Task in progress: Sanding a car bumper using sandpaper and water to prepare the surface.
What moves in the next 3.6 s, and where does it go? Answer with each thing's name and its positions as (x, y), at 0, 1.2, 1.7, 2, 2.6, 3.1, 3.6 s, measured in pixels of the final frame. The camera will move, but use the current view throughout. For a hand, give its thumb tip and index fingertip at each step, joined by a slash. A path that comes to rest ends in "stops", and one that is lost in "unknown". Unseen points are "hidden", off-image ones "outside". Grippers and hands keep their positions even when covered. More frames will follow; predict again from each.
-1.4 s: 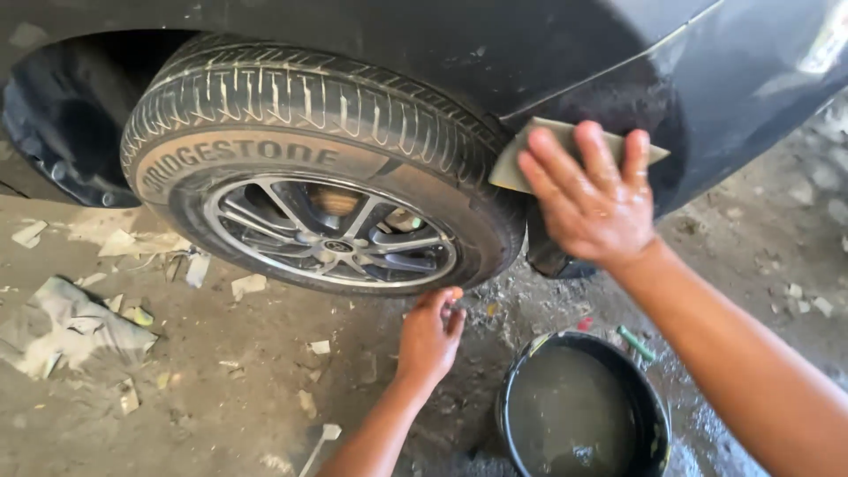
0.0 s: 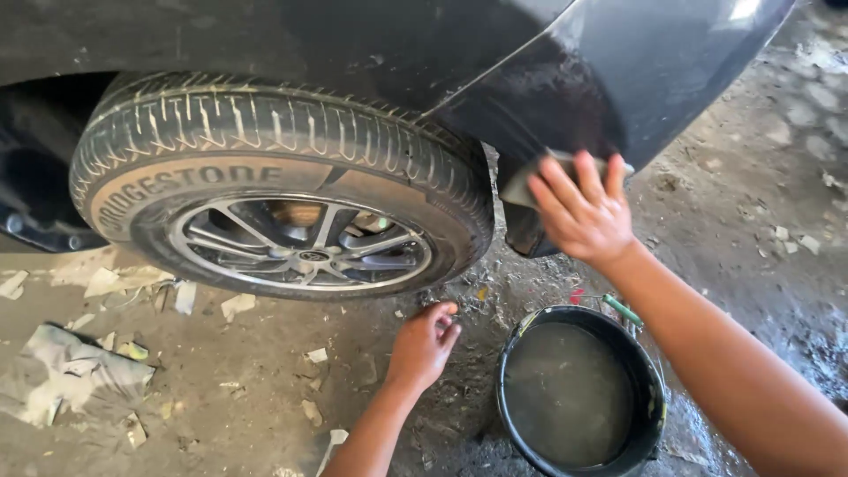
folded gray sandpaper with yellow backing: (563, 179) (569, 139) (603, 166) (580, 149) (570, 108) (558, 126) (584, 166)
left hand: (455, 328)/(455, 309) (469, 343)/(470, 321) (471, 348)/(472, 328) (474, 353)/(475, 331) (477, 351)/(477, 332) (485, 352)/(484, 333) (473, 354)/(473, 334)
right hand: (541, 195)/(533, 168) (543, 167)/(551, 133) (575, 180)/(586, 148) (561, 172)/(565, 141) (534, 142)/(542, 109) (539, 156)/(525, 127) (561, 178)/(545, 156)

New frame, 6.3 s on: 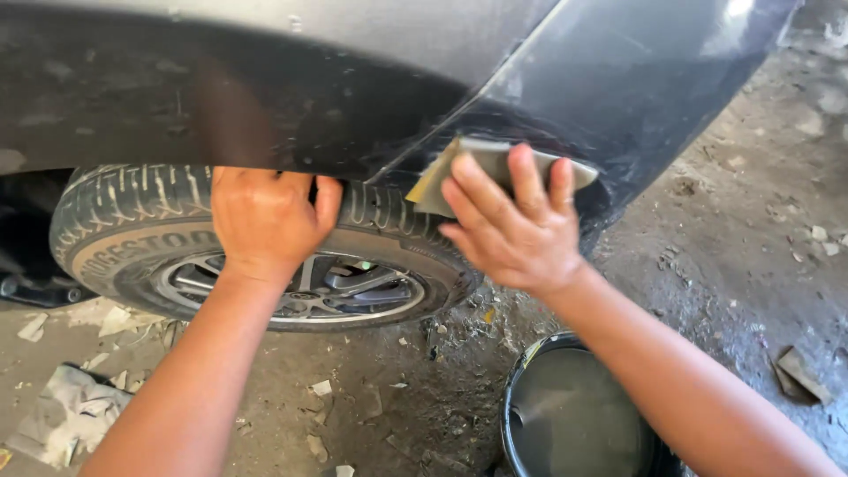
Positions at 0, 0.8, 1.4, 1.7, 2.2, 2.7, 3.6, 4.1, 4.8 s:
folded gray sandpaper with yellow backing: (493, 176) (465, 170) (572, 212) (539, 198) (514, 172) (639, 208) (555, 227) (504, 221) (552, 228)
left hand: (319, 170)/(307, 163) (330, 168)/(317, 113) (323, 165)/(311, 167) (319, 167)/(305, 170) (318, 174)/(303, 181) (317, 172)/(304, 187) (313, 165)/(299, 174) (325, 165)/(303, 109) (327, 159)/(301, 109)
right hand: (456, 229)/(456, 181) (418, 225)/(434, 167) (508, 250)/(518, 212) (483, 244)/(481, 202) (512, 189)/(513, 168) (674, 219)/(742, 175) (528, 236)/(504, 221) (490, 226)/(470, 207) (541, 228)/(530, 213)

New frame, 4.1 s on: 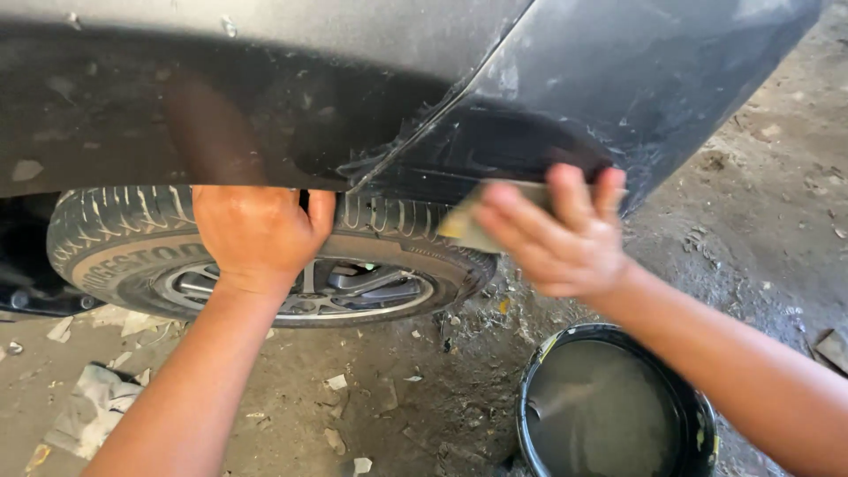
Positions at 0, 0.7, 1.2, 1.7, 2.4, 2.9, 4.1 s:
folded gray sandpaper with yellow backing: (510, 215) (562, 220) (471, 185) (471, 186) (452, 197) (435, 196) (569, 248)
left hand: (318, 163)/(290, 105) (319, 157)/(287, 106) (324, 159)/(300, 125) (320, 159)/(299, 136) (317, 164)/(302, 160) (325, 174)/(308, 164) (311, 162)/(292, 173)
right hand: (495, 220)/(473, 202) (551, 220)/(538, 205) (493, 210)/(462, 177) (480, 206)/(469, 171) (465, 196)/(432, 185) (441, 204)/(413, 178) (547, 256)/(575, 230)

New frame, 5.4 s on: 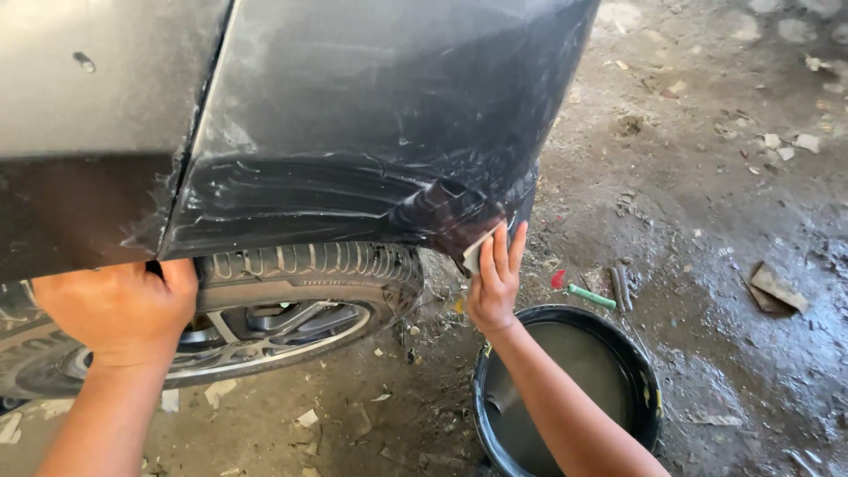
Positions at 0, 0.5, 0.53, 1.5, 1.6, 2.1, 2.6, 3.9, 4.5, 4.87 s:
folded gray sandpaper with yellow backing: (485, 249) (462, 248) (460, 247) (432, 246) (443, 245) (516, 336) (557, 387) (449, 234) (464, 262) (464, 264)
left hand: (169, 210)/(140, 204) (166, 217)/(143, 211) (166, 220)/(143, 210) (151, 246)/(130, 244) (153, 243)/(140, 257) (160, 246)/(145, 265) (162, 215)/(108, 176) (141, 230)/(106, 204) (162, 231)/(155, 209) (115, 262)/(105, 247)
right hand: (473, 262)/(480, 236) (459, 268)/(460, 242) (458, 267)/(459, 243) (400, 285)/(397, 262) (423, 259)/(419, 264) (572, 379)/(562, 371) (585, 393)/(576, 375) (438, 233)/(415, 229) (440, 241)/(440, 244) (440, 253)/(447, 267)

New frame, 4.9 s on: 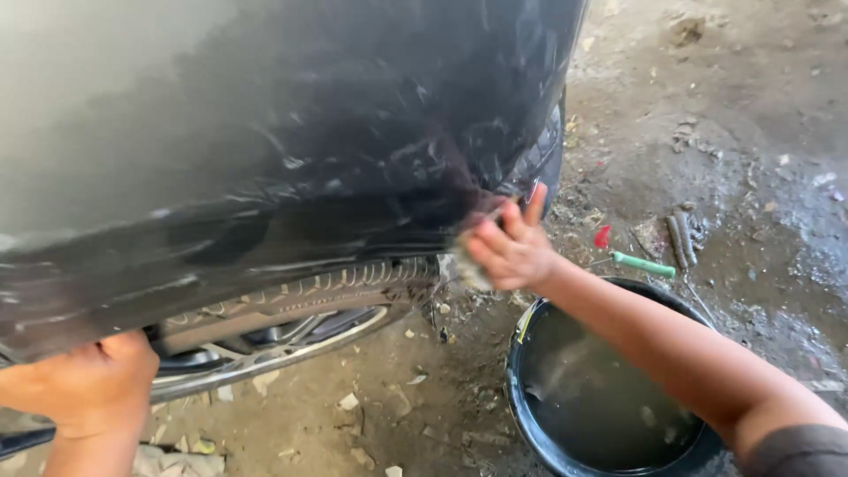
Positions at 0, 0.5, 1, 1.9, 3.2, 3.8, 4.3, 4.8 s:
folded gray sandpaper with yellow backing: (480, 246) (471, 249) (495, 250) (463, 250) (508, 252) (459, 260) (475, 260) (515, 249)
left hand: (88, 289)/(77, 273) (118, 263)/(109, 252) (105, 264)/(121, 271) (119, 266)/(111, 256) (107, 288)/(99, 261) (113, 266)/(113, 262) (121, 273)/(100, 264) (152, 253)/(99, 255)
right hand: (455, 232)/(455, 255) (441, 256)/(450, 238) (485, 259)/(482, 234) (455, 229)/(449, 234) (493, 253)/(491, 229) (435, 264)/(450, 248) (456, 269)/(457, 245) (501, 248)/(493, 228)

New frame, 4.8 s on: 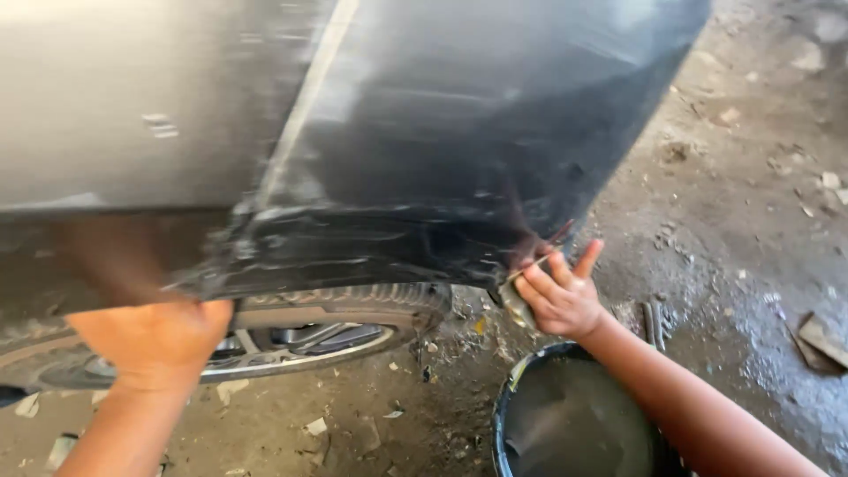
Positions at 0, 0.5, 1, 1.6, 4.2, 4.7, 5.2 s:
folded gray sandpaper with yellow backing: (527, 288) (498, 264) (463, 255) (523, 281) (333, 256) (450, 270) (513, 302)
left hand: (224, 226)/(170, 218) (196, 252)/(110, 199) (204, 245)/(126, 195) (202, 256)/(189, 266) (181, 248)/(136, 202) (183, 277)/(120, 259) (171, 260)/(155, 235)
right hand: (514, 285)/(511, 265) (464, 261)/(482, 238) (417, 273)/(448, 225) (492, 285)/(499, 248) (327, 251)/(287, 255) (441, 287)/(431, 260) (493, 306)/(497, 282)

